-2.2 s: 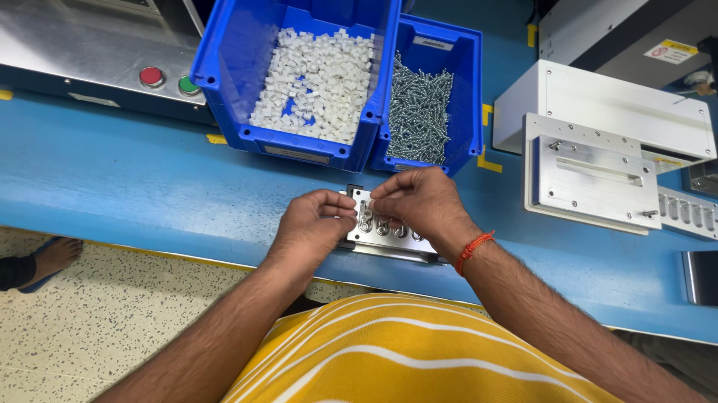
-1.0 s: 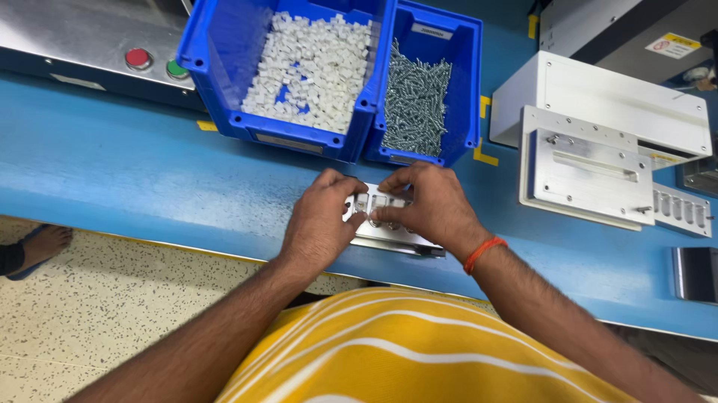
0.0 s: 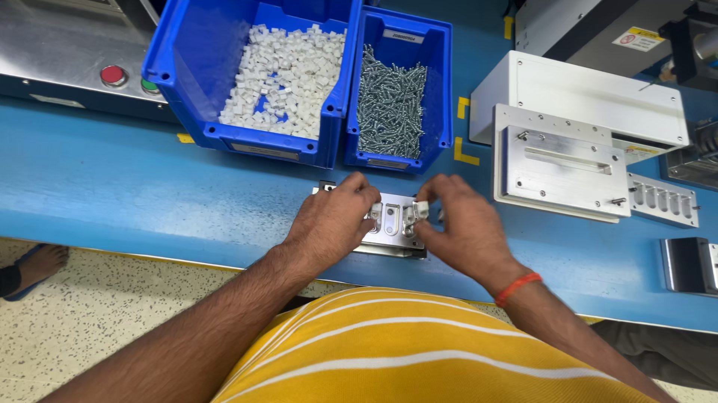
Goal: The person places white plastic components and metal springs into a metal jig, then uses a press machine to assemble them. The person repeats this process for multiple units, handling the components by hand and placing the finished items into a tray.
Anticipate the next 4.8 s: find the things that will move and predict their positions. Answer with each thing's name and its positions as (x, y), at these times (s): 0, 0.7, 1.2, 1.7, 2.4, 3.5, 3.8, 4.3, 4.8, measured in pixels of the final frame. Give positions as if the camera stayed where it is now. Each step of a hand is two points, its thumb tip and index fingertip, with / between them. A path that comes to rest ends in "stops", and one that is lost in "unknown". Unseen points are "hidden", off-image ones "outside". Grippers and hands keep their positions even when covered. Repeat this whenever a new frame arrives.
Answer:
five-slot metal jig plate: (388, 219) (388, 219) (388, 219) (388, 219) (363, 217) (579, 235) (609, 193) (667, 204) (686, 207)
handful of white plastic assemblies: (398, 210) (332, 178) (210, 189) hidden hidden hidden hidden hidden hidden
left hand: (372, 225)/(372, 201) (302, 165)/(334, 161) (202, 167)/(229, 157) outside (304, 226)/(310, 218) (284, 206)/(286, 207) (322, 232)/(293, 218) (348, 249)/(288, 213) (345, 250)/(290, 214)
right hand: (415, 224)/(421, 199) (345, 168)/(355, 138) (277, 210)/(279, 153) (361, 245)/(370, 207) (363, 259)/(363, 182) (566, 257)/(564, 216) (576, 213)/(569, 169) (627, 222)/(619, 176) (663, 293)/(676, 245)

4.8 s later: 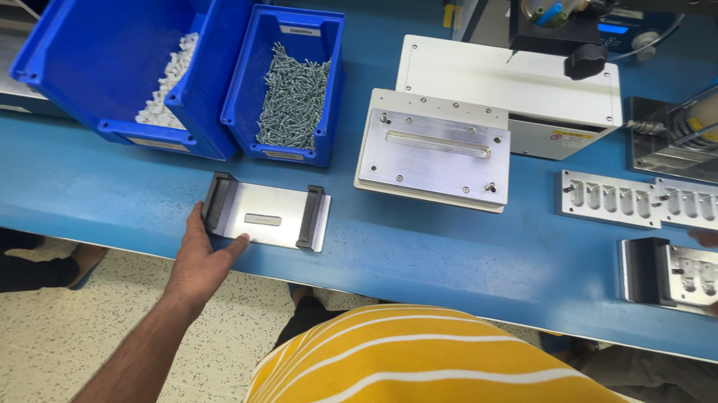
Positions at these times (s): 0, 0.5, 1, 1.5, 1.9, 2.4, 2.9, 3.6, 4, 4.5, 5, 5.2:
metal jig plate loaded with white parts: (693, 276) (712, 228) (438, 138) (436, 147) stops
bunch of small metal springs: hidden hidden hidden hidden hidden hidden hidden (297, 115) (292, 102) (298, 89) (291, 65) (293, 67)
left hand: (245, 241)/(197, 205) (251, 245)/(200, 204) (251, 243)/(199, 203) (251, 245)/(199, 203) (245, 242)/(193, 203) (275, 165)/(275, 145) (317, 141)/(311, 103) (292, 104)/(297, 95) (287, 80)/(294, 85) (282, 76)/(306, 78) (294, 66)/(303, 57) (295, 66)/(303, 64)
right hand: (645, 307)/(666, 251) (654, 299)/(666, 220) (437, 185)/(435, 104) (520, 153)/(539, 103) outside (603, 79)/(589, 95) (448, 296)/(488, 243) (453, 294)/(493, 241) stops

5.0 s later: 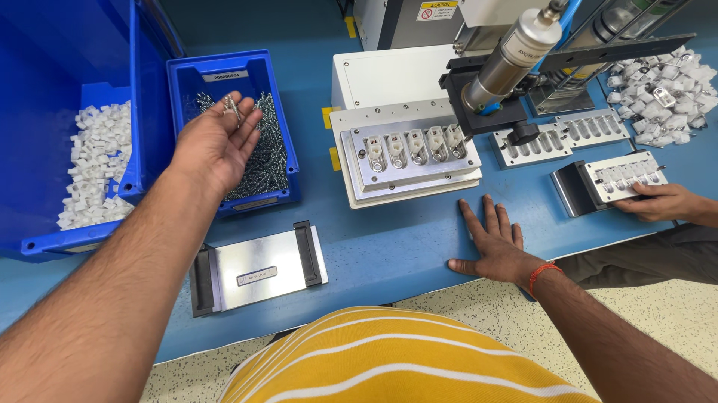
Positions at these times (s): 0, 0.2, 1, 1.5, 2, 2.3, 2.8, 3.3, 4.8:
bunch of small metal springs: (232, 110) (238, 111) (352, 222) (372, 217) (426, 210) (445, 198) (434, 193) (452, 184) (460, 159)
left hand: (236, 110)/(241, 98) (240, 109)/(247, 106) (358, 236)/(366, 226) (389, 227)/(388, 222) (445, 209)/(438, 209) (467, 198)/(453, 199) (455, 194)/(445, 197) (477, 192)/(460, 184) (468, 173)/(457, 161)
right hand: (450, 266)/(463, 205) (450, 266)/(462, 204) (385, 247)/(376, 229) (411, 239)/(401, 223) (578, 124)/(568, 116) (576, 89)/(571, 78) (504, 119)/(499, 106) (562, 118)/(552, 102) (522, 112)/(518, 96)

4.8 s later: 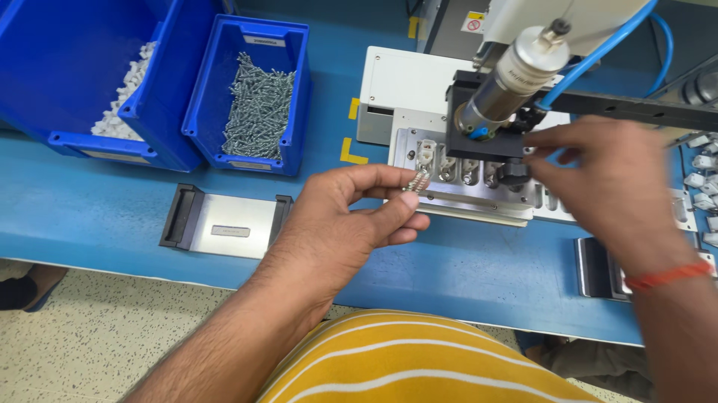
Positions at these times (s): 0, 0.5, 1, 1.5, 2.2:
bunch of small metal springs: (417, 182) (465, 192) (417, 153) (396, 175) (438, 213)
left hand: (415, 198)/(420, 184) (463, 209)/(468, 192) (419, 169)/(429, 160) (400, 191)/(413, 180) (432, 234)/(442, 222)
right hand: (532, 159)/(534, 140) (488, 203)/(483, 183) (541, 154)/(547, 141) (535, 159)/(527, 139) (454, 227)/(452, 200)

